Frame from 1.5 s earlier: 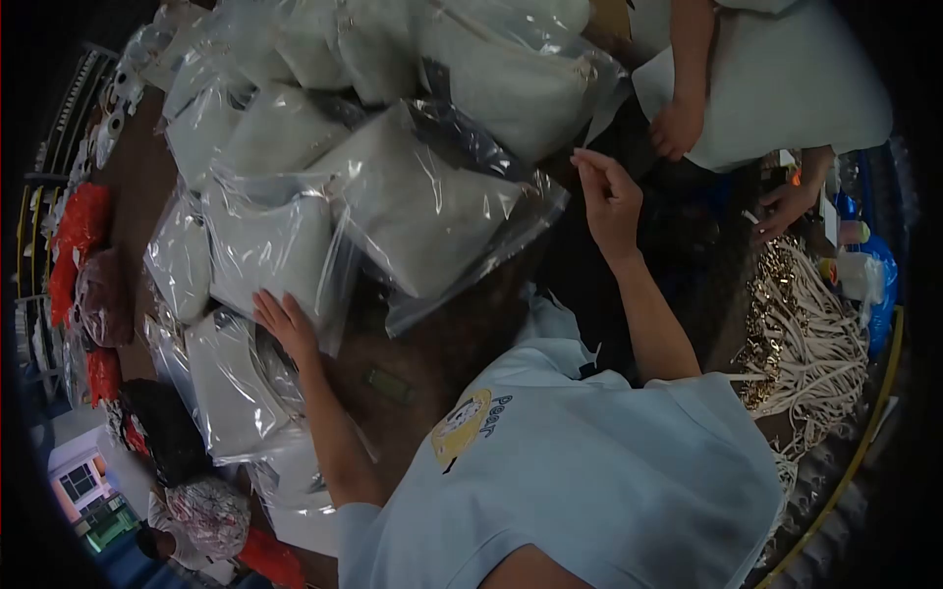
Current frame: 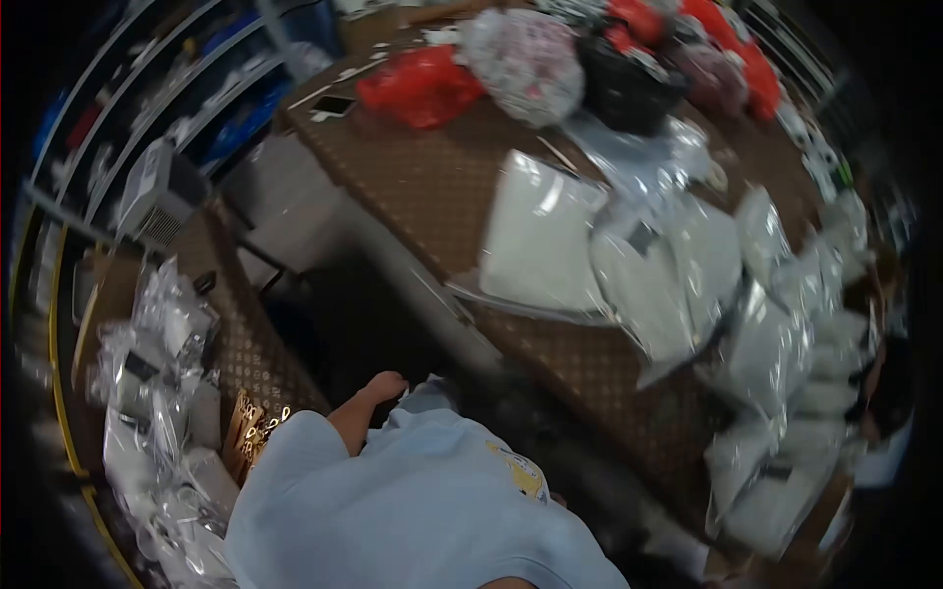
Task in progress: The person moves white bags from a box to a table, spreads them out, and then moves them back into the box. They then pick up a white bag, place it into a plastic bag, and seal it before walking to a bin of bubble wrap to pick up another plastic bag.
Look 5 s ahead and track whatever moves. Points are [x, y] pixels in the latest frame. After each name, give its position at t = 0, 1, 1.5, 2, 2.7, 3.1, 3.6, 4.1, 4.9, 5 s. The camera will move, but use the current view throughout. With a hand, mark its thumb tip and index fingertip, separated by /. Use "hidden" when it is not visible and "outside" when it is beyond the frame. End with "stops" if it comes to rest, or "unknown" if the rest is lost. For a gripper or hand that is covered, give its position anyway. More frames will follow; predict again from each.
left hand: [405, 386]/[400, 385] [322, 299]/[322, 304] [292, 209]/[292, 216] [289, 170]/[290, 176] [418, 314]/[426, 319] [527, 467]/[527, 470] [614, 565]/[620, 557] [719, 587]/[732, 575] [767, 508]/[770, 491] [766, 506]/[765, 492]
right hand: [544, 490]/[540, 492] [337, 248]/[340, 250] [369, 267]/[371, 270] [345, 260]/[350, 265] [435, 413]/[435, 413] [438, 460]/[436, 457] [562, 555]/[562, 551] [617, 584]/[616, 580] outside outside

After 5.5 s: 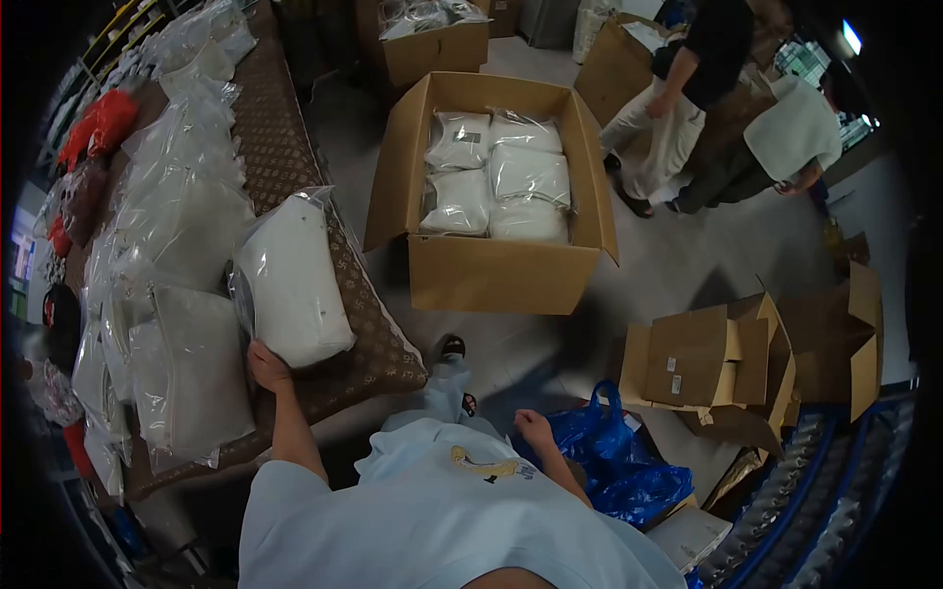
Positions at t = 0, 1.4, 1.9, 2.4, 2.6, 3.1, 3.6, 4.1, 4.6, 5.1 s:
white handbag in clear plastic: [295, 283] [295, 283] [295, 283] [295, 283] [295, 283] [295, 283] [288, 277] [288, 275] [279, 236] [292, 236]
large open cardboard box: [494, 191] [494, 191] [489, 155] [493, 167] [489, 161] [489, 149] [477, 153] [405, 132] stops
left hand: [256, 341]/[257, 341] [320, 373]/[305, 383] [343, 371]/[325, 395] [334, 380]/[329, 390] [343, 360]/[332, 374] [323, 386]/[324, 389] [276, 371]/[286, 365] [268, 346]/[280, 341] [285, 286]/[268, 283] [303, 261]/[300, 252]
right hand: [516, 415]/[517, 412] [520, 234]/[522, 237] [546, 251]/[554, 260] [539, 260]/[537, 272] [547, 250]/[547, 260] [544, 241]/[543, 249] [526, 243]/[524, 249] [470, 168]/[469, 168] [277, 189]/[266, 170] [315, 146]/[297, 178]

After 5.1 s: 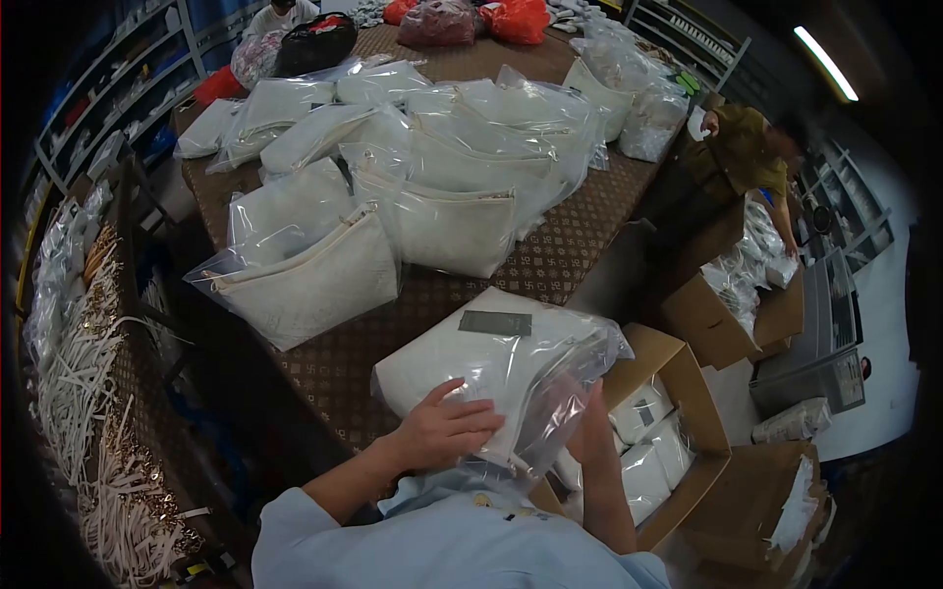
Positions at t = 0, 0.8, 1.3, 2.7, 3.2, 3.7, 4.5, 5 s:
white handbag in clear plastic: [494, 375] [452, 325] [461, 335] [472, 359] [469, 358] [469, 359] [457, 359] [444, 333]
left hand: [473, 438]/[482, 436] [401, 396]/[387, 358] [400, 404]/[382, 371] [379, 409]/[384, 384] [380, 409]/[384, 384] [376, 412]/[383, 387] [395, 411]/[384, 385] [403, 417]/[390, 387]
right hand: [597, 383]/[557, 371] [447, 380]/[459, 341] [491, 336]/[488, 338] [500, 339]/[494, 338] [499, 336]/[492, 336] [498, 340]/[492, 338] [498, 337]/[489, 346] [536, 270]/[543, 252]

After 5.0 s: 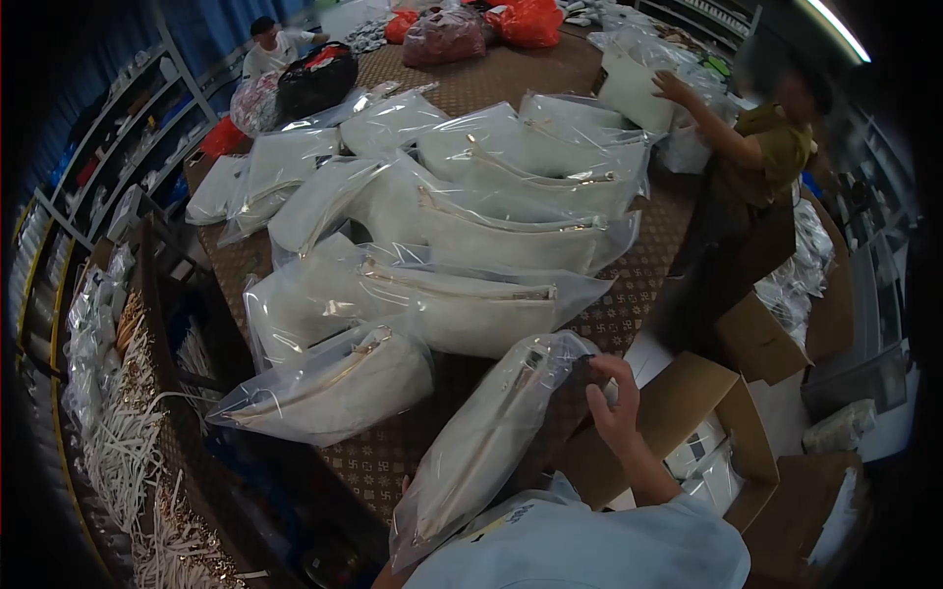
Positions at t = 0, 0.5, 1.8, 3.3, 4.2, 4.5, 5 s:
white handbag in clear plastic: [483, 439] [472, 419] [451, 461] [505, 465] stops
large open cardboard box: [681, 442] [681, 442] [681, 442] [663, 501] stops
left hand: [447, 505]/[433, 478] [459, 510]/[435, 481] [375, 557]/[348, 540] [467, 466]/[454, 467] [474, 468]/[458, 474] stops
right hand: [581, 393]/[589, 371] [496, 456]/[485, 424] [488, 518]/[495, 501] [575, 529]/[602, 529] [578, 539]/[588, 539] stops

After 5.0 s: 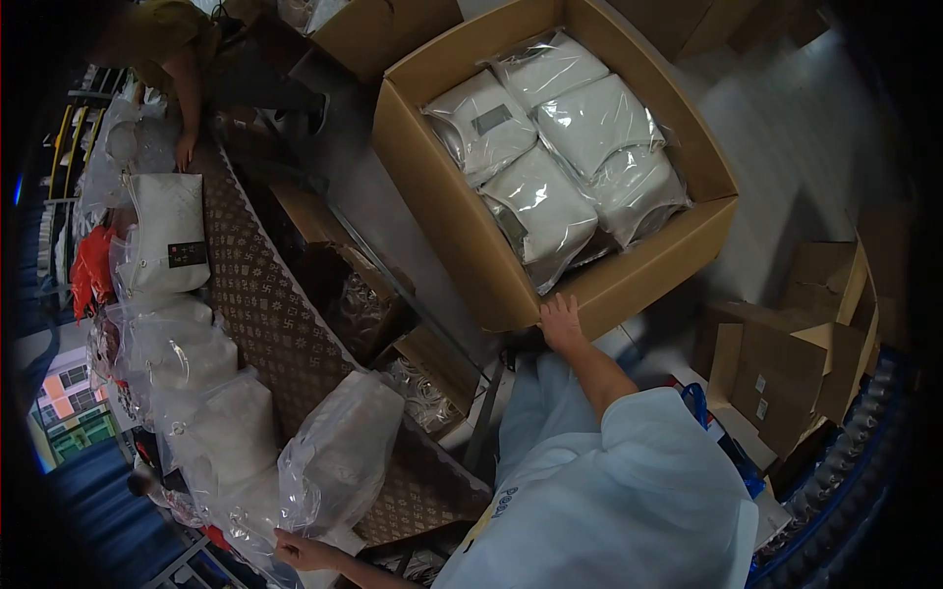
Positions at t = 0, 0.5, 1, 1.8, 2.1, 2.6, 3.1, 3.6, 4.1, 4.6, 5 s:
white handbag in clear plastic: [342, 454] [341, 451] [340, 453] [394, 412] [584, 295] [592, 164] [546, 58] stops
white handbag in clear plastic: [258, 515] [258, 515] [258, 515] [258, 515] [258, 515] [258, 515] [258, 515] [258, 515] [289, 527] [336, 426] [496, 128]
left hand: [274, 532]/[287, 536] [276, 533]/[287, 536] [276, 530]/[288, 534] [323, 511]/[327, 513] [621, 311]/[598, 321] [603, 207]/[584, 188] [553, 391]/[539, 400] [481, 426]/[466, 429] [266, 523]/[237, 541] [304, 473]/[290, 466] [514, 155]/[503, 139]
right hand: [539, 325]/[546, 309] [539, 325]/[547, 308] [584, 299]/[598, 297] [556, 323]/[558, 295] [618, 323]/[594, 259] [640, 158]/[632, 159] [555, 99]/[572, 73] [570, 200]/[559, 181] [604, 285]/[602, 280] [460, 374]/[424, 310] [561, 142]/[537, 64]

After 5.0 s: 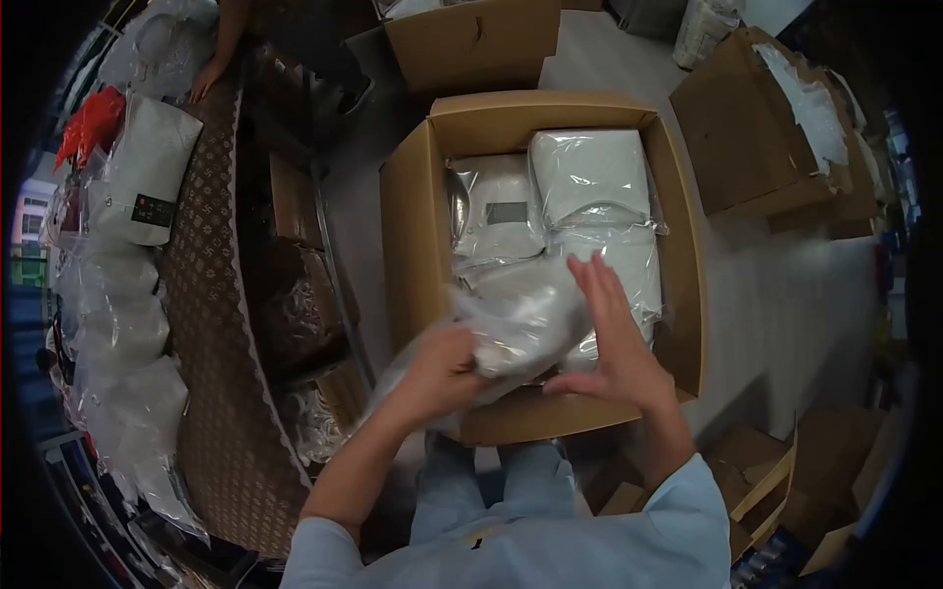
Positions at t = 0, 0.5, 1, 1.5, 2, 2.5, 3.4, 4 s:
white handbag in clear plastic: [494, 336] [547, 220] [489, 188] [493, 199] stops
white handbag in clear plastic: [136, 412] [136, 412] [136, 412] [140, 409] [275, 449] [510, 316] [499, 327] [517, 339]
left hand: [496, 368]/[495, 339] [414, 358]/[401, 343] [288, 468]/[262, 458] [130, 415]/[119, 415] [319, 487]/[333, 468] [520, 386]/[491, 339] [413, 397]/[399, 374] [129, 404]/[94, 410]
right hand: [549, 373]/[578, 277] [609, 238]/[600, 236] [475, 246]/[483, 234] [483, 374]/[484, 361] [372, 495]/[359, 456] [557, 362]/[553, 355] [470, 302]/[479, 260] [478, 338]/[481, 306]

